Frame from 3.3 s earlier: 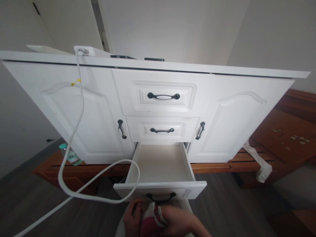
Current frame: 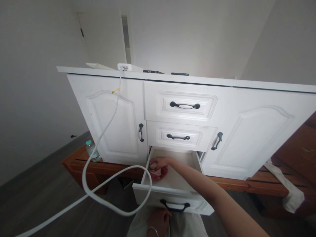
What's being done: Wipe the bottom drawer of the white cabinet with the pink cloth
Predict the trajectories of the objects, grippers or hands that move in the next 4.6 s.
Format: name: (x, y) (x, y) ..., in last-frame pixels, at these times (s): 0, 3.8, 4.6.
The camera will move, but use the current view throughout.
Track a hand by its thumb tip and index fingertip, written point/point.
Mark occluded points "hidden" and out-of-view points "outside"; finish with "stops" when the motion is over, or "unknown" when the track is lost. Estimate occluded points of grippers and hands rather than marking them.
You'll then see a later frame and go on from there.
pink patterned cloth: (158, 172) (235, 209) (212, 217)
white drawer with black handle: (174, 202) (174, 161) (175, 159)
left hand: (167, 215)/(170, 217) (172, 166)/(171, 161) (198, 207)/(198, 200)
right hand: (156, 171)/(151, 166) (233, 204)/(229, 201) (208, 196)/(206, 192)

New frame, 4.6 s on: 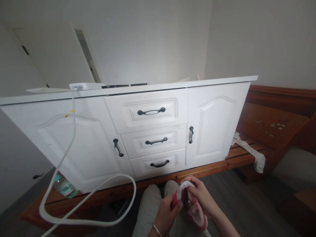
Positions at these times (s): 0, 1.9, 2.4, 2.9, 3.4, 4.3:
pink patterned cloth: (194, 205) outside (161, 228) (165, 220) (176, 211) (175, 214)
left hand: (182, 201)/(183, 194) outside (137, 228)/(134, 229) (154, 215)/(154, 214) (177, 219)/(180, 215) (173, 228)/(168, 217)
right hand: (187, 188)/(186, 184) outside (179, 206)/(176, 195) (163, 213)/(162, 211) (183, 213)/(182, 205) outside/(175, 218)

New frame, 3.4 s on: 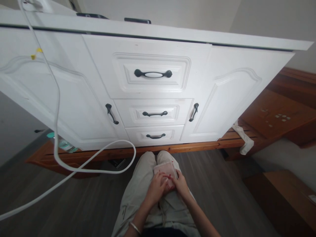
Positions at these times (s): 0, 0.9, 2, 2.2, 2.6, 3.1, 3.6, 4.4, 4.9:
pink patterned cloth: (166, 175) (164, 176) (158, 177) (165, 177) (164, 176) (165, 168) (164, 170) (160, 170) (160, 169)
left hand: (166, 181)/(169, 178) (162, 186)/(158, 177) (147, 167)/(147, 166) (149, 173)/(149, 173) (146, 172)/(146, 171) (147, 172)/(149, 172) (148, 173)/(151, 173) (147, 174)/(150, 173) (147, 171)/(150, 171)
right hand: (171, 177)/(172, 171) (173, 195)/(164, 179) (166, 172)/(165, 158) (173, 175)/(171, 166) (171, 178)/(165, 174) (169, 173)/(167, 165) (171, 169)/(169, 168) (167, 168)/(163, 167) (166, 168)/(162, 167)

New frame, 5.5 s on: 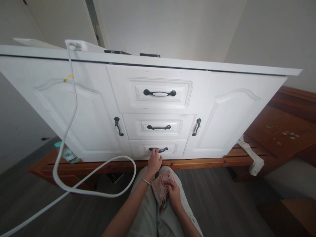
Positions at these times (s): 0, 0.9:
pink patterned cloth: (162, 188) (168, 212)
white drawer with black handle: (159, 149) (158, 182)
left hand: (160, 155)/(161, 150) (160, 198)/(163, 188)
right hand: (169, 186)/(164, 183) (174, 203)/(168, 203)

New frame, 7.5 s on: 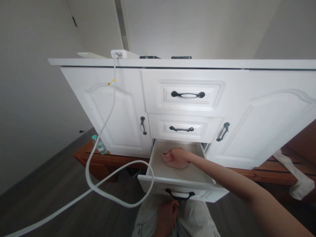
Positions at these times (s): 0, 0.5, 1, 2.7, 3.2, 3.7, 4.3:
pink patterned cloth: hidden hidden (193, 152) hidden (192, 170) (183, 164) (176, 159)
white drawer with black handle: (181, 192) (181, 192) (181, 192) (178, 176) (178, 151) stops
left hand: (174, 208)/(179, 207) (173, 208)/(179, 207) (174, 207)/(178, 207) (176, 185)/(175, 180) (178, 157)/(175, 155) (168, 177)/(168, 177) (171, 191)/(174, 192)

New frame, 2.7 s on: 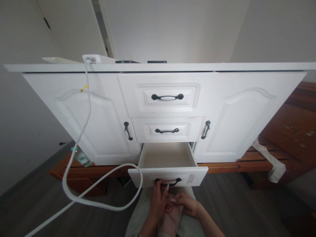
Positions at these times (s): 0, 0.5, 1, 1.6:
pink patterned cloth: hidden (180, 171) (173, 165) (166, 161)
white drawer with black handle: (168, 178) (167, 153) stops
left hand: (165, 188)/(164, 183) (167, 159)/(165, 157) (158, 180)/(157, 181) (162, 195)/(165, 195)

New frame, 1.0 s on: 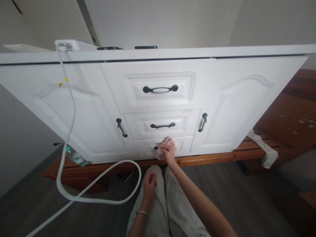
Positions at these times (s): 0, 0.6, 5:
pink patterned cloth: (170, 160) (163, 156) (166, 190)
left hand: (155, 177)/(155, 177) (160, 190)/(163, 189) (157, 185)/(156, 176)

